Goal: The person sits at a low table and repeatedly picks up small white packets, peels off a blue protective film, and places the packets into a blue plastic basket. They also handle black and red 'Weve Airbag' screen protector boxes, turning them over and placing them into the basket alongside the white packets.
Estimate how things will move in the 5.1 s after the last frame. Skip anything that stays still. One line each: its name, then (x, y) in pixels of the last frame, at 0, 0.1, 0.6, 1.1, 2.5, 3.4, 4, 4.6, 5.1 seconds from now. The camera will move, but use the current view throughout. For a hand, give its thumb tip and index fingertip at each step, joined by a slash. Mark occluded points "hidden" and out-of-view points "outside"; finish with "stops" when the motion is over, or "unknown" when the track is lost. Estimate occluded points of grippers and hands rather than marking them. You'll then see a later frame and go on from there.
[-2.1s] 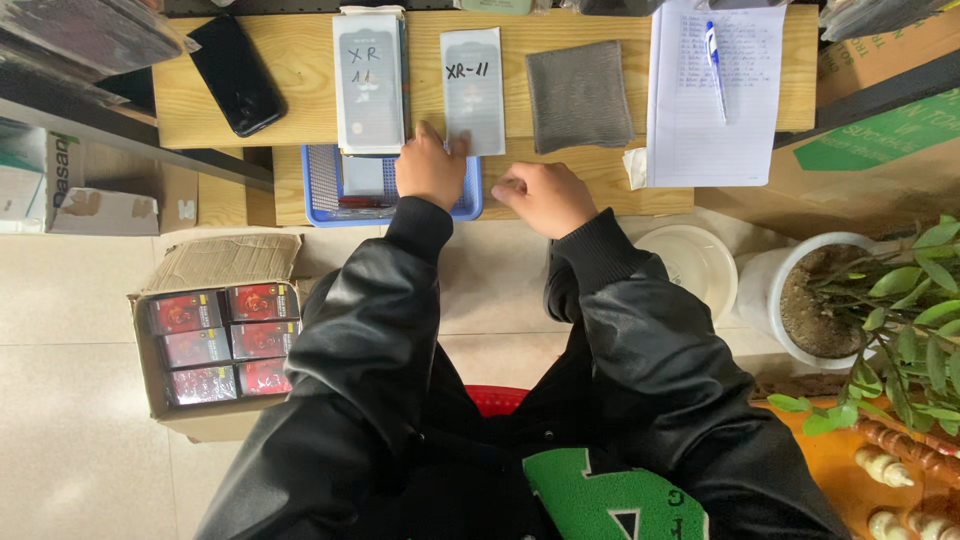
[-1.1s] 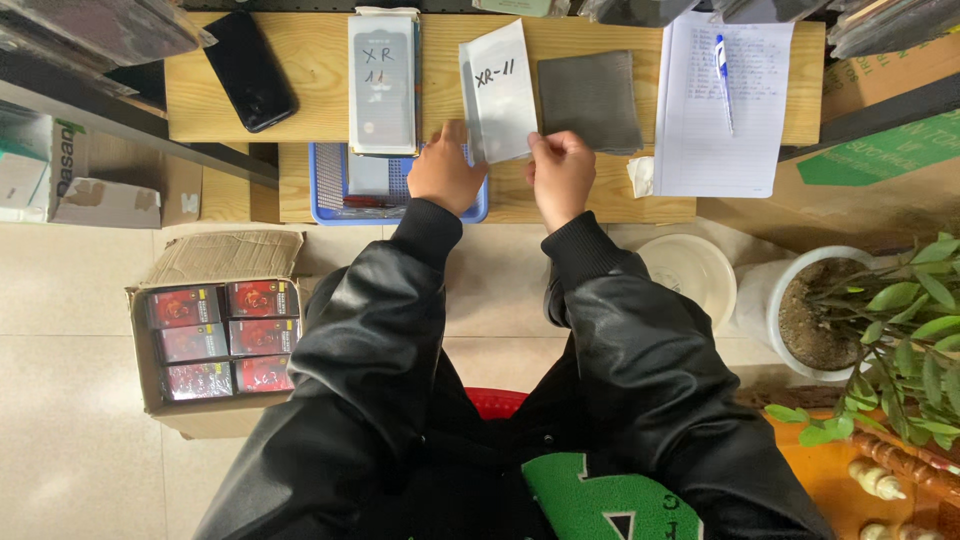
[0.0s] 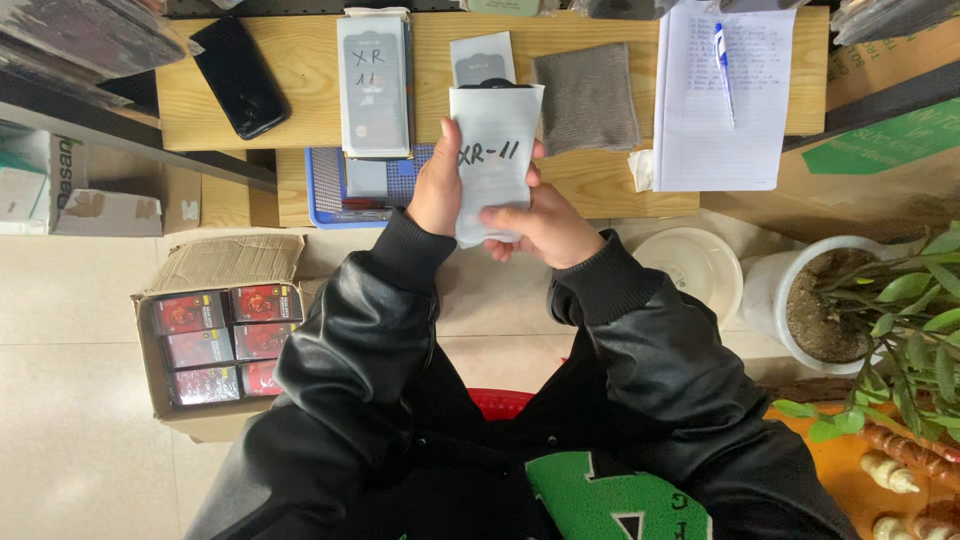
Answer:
white sleeve marked XR-11: (494, 162) (495, 158) (541, 223) (556, 245) (513, 275) (481, 259) (474, 248) (482, 251) (465, 236)
black and red Weva screen protector: (495, 84) (496, 77) (562, 147) (583, 165) (536, 199) (488, 180) (507, 170) (513, 170) (462, 137)
left hand: (442, 115)/(542, 148) (458, 120)/(546, 155) (503, 173)/(583, 213) (519, 190)/(603, 223) (491, 182)/(573, 199) (445, 162)/(528, 179) (465, 159)/(541, 163) (477, 165)/(519, 153) (423, 126)/(471, 113)
right hand: (473, 214)/(480, 223) (478, 208)/(484, 214) (619, 160)/(553, 106) (642, 178)/(575, 117) (613, 158)/(560, 129) (579, 162)/(554, 138) (579, 185)/(595, 108) (535, 203)/(525, 130) (463, 238)/(449, 182)

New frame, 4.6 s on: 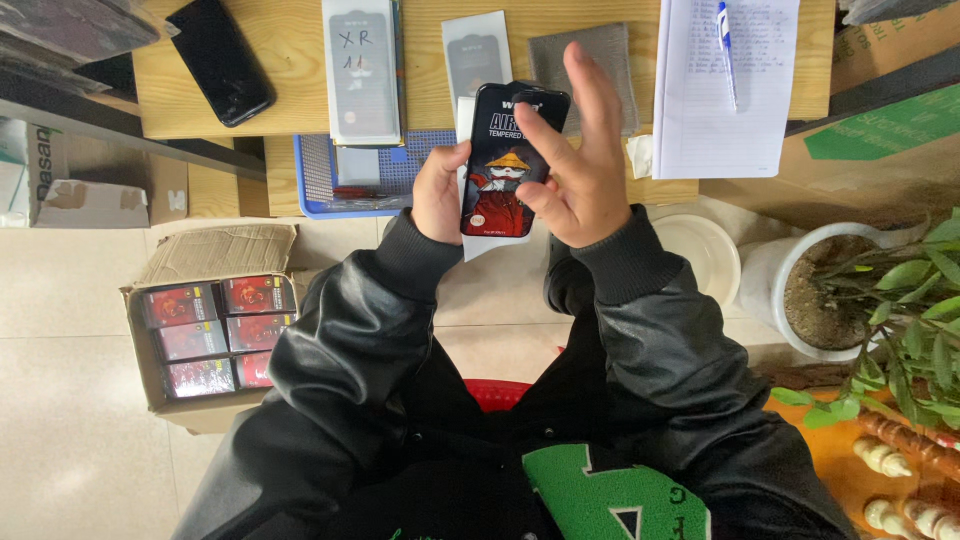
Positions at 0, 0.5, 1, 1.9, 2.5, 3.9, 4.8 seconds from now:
white sleeve marked XR-11: (477, 243) (459, 228) (456, 236) (452, 231) (479, 253) (504, 127) (501, 117)
black and red Weva screen protector: (509, 159) (455, 124) (465, 128) (454, 122) (510, 169) (528, 117) (612, 130)
left hand: (470, 154)/(514, 140) (413, 113)/(463, 99) (425, 116)/(486, 104) (405, 97)/(481, 96) (484, 134)/(539, 140) (509, 154)/(534, 107) (492, 136)/(488, 145)
right hand: (531, 194)/(520, 117) (457, 231)/(442, 172) (464, 247)/(432, 181) (454, 272)/(423, 199) (532, 165)/(519, 86) (539, 130)/(548, 81) (708, 84)/(650, 25)

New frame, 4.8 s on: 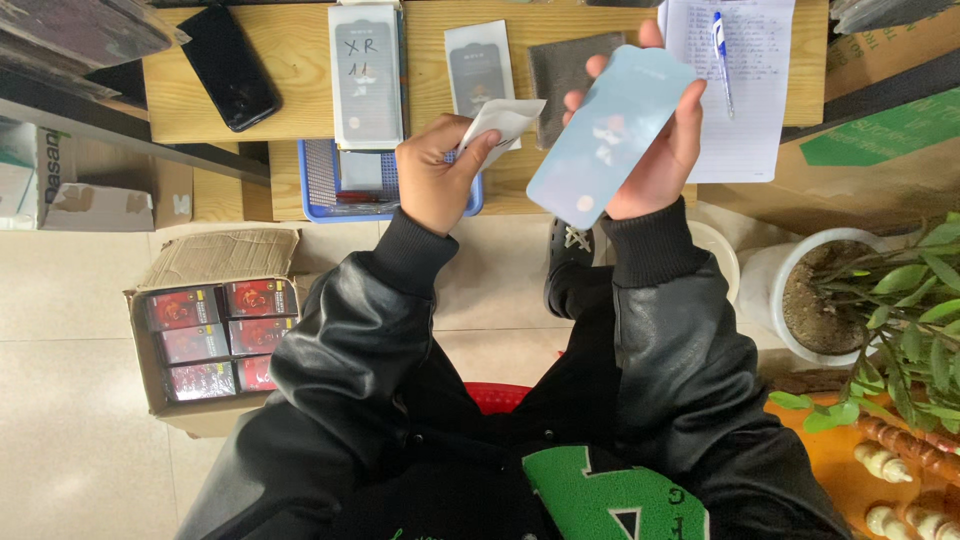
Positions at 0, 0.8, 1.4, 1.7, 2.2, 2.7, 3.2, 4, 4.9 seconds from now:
white sleeve marked XR-11: (502, 123) (507, 143) (496, 156) (483, 157) (470, 132) (526, 176) (400, 118) (366, 68) (368, 74)
black and red Weva screen protector: (610, 135) (567, 111) hidden hidden hidden hidden hidden hidden hidden
plain translucent white sleeve: (480, 71) (480, 71) (480, 71) (480, 71) (480, 71) (480, 71) (480, 71) (484, 85) (508, 80)
left hand: (494, 141)/(490, 150) (510, 152)/(512, 142) (501, 145)/(496, 148) (474, 120)/(468, 122) (425, 99)/(433, 124) (532, 162)/(504, 172) (403, 109)/(394, 85) (399, 98)/(359, 71) (442, 114)/(428, 91)
right hand: (703, 91)/(647, 35) (611, 106)/(638, 58) (509, 158)/(522, 116) (500, 169)/(514, 124) (474, 208)/(462, 206) (561, 107)/(542, 140) (574, 99)/(553, 127) (500, 141)/(520, 163) (556, 124)/(545, 128)

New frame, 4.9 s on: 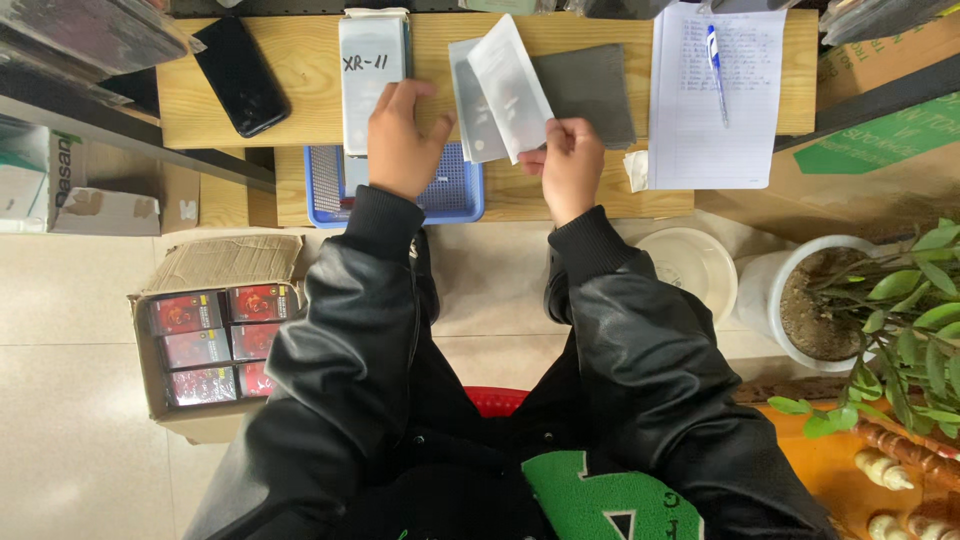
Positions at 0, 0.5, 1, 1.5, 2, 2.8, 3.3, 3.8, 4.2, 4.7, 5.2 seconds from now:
plain translucent white sleeve: (511, 89) (461, 95) (469, 130) (489, 139) (563, 217) (549, 239) (513, 239) (499, 228) (451, 210) (475, 228) (473, 237)
black and red Weva screen protector: hidden hidden hidden (473, 53) (560, 139) (558, 169) (520, 199) (500, 176) (450, 141) (479, 160) (491, 178)
left hand: (446, 122)/(433, 101) (403, 85)/(444, 69) (416, 99)/(500, 101) (436, 111)/(513, 121) (538, 209)/(579, 198) (515, 180)/(594, 193) (491, 155)/(554, 164) (474, 132)/(521, 133) (402, 100)/(456, 73) (436, 114)/(498, 92) (462, 127)/(520, 106)
right hand: (556, 133)/(546, 137) (520, 169)/(524, 179) (480, 200)/(483, 214) (487, 208)/(485, 211) (602, 147)/(538, 108) (628, 106)/(577, 89) (569, 126)/(531, 118) (524, 185)/(506, 122) (464, 263)/(431, 207) (480, 233)/(453, 173) (540, 186)/(538, 107)

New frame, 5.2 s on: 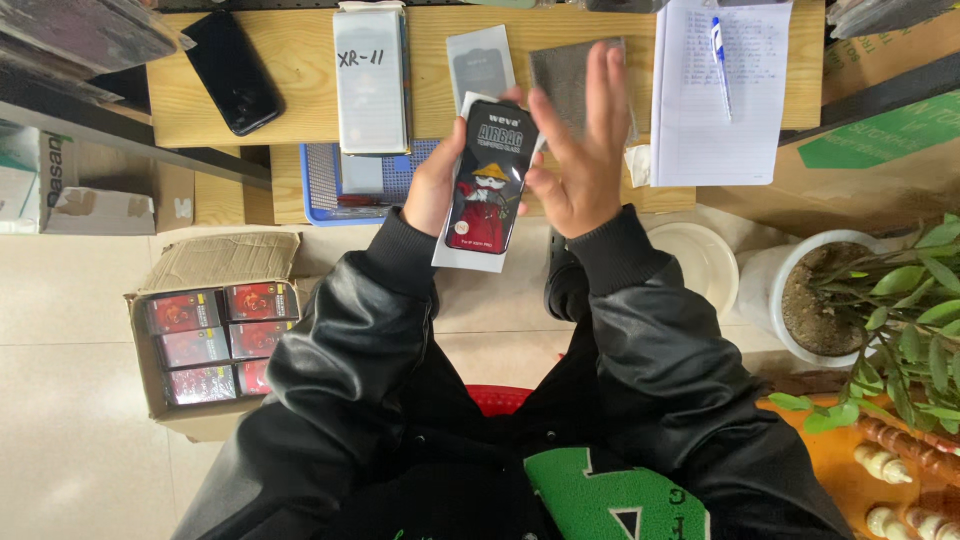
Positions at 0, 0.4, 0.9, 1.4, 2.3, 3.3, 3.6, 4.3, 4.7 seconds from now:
plain translucent white sleeve: (473, 247) (448, 224) (474, 254) (471, 246) (492, 172) (498, 136) (498, 144) (508, 153) (512, 159)
black and red Weva screen protector: (490, 177) (458, 143) (497, 183) (488, 167) (534, 145) (618, 116) (620, 108) (545, 127) hidden
left hand: (460, 125)/(520, 102) (414, 99)/(467, 68) (475, 142)/(491, 125) (452, 125)/(511, 114) (476, 133)/(502, 116) (492, 143)/(479, 150) (497, 150)/(500, 140) (516, 159)/(518, 147) (511, 152)/(503, 146)
right hand: (540, 186)/(539, 104) (456, 273)/(420, 216) (514, 203)/(485, 129) (541, 178)/(532, 96) (528, 163)/(553, 78) (652, 116)/(677, 35) (638, 106)/(680, 52) (543, 158)/(574, 86) (539, 153)/(554, 105)

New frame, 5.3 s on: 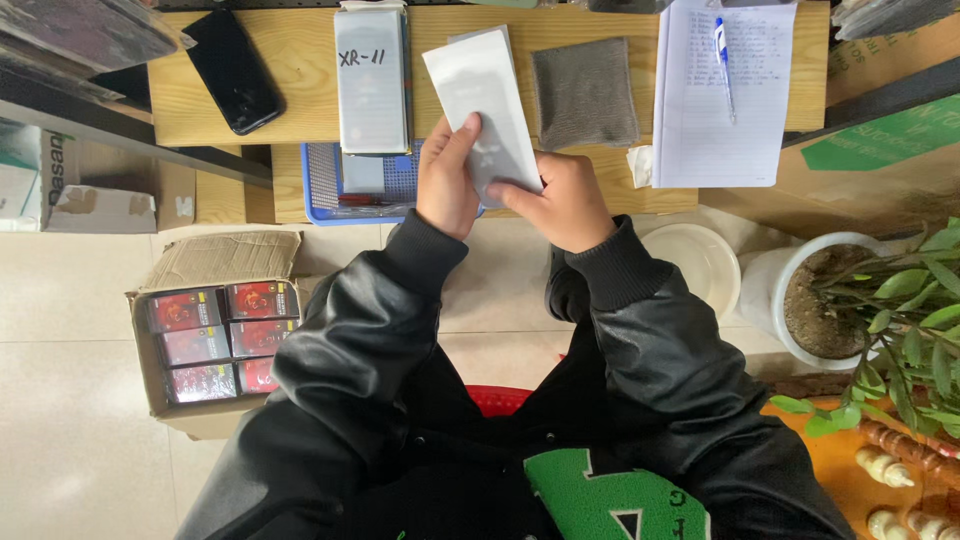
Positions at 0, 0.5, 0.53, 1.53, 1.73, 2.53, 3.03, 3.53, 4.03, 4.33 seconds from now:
plain translucent white sleeve: (482, 114) (460, 159) (457, 165) (534, 191) (530, 183) (384, 110) (385, 104) (384, 104) (374, 84) (371, 82)
left hand: (474, 118)/(484, 121) (395, 91)/(403, 137) (385, 90)/(402, 131) (541, 178)/(513, 188) (529, 165)/(504, 176) (363, 88)/(370, 109) (365, 83)/(374, 101) (374, 93)/(365, 96) (367, 92)/(335, 67) (374, 96)/(356, 77)
right hand: (492, 187)/(519, 203) (473, 246)/(481, 251) (472, 247)/(479, 252) (561, 124)/(563, 144) (618, 137)/(630, 145) unknown

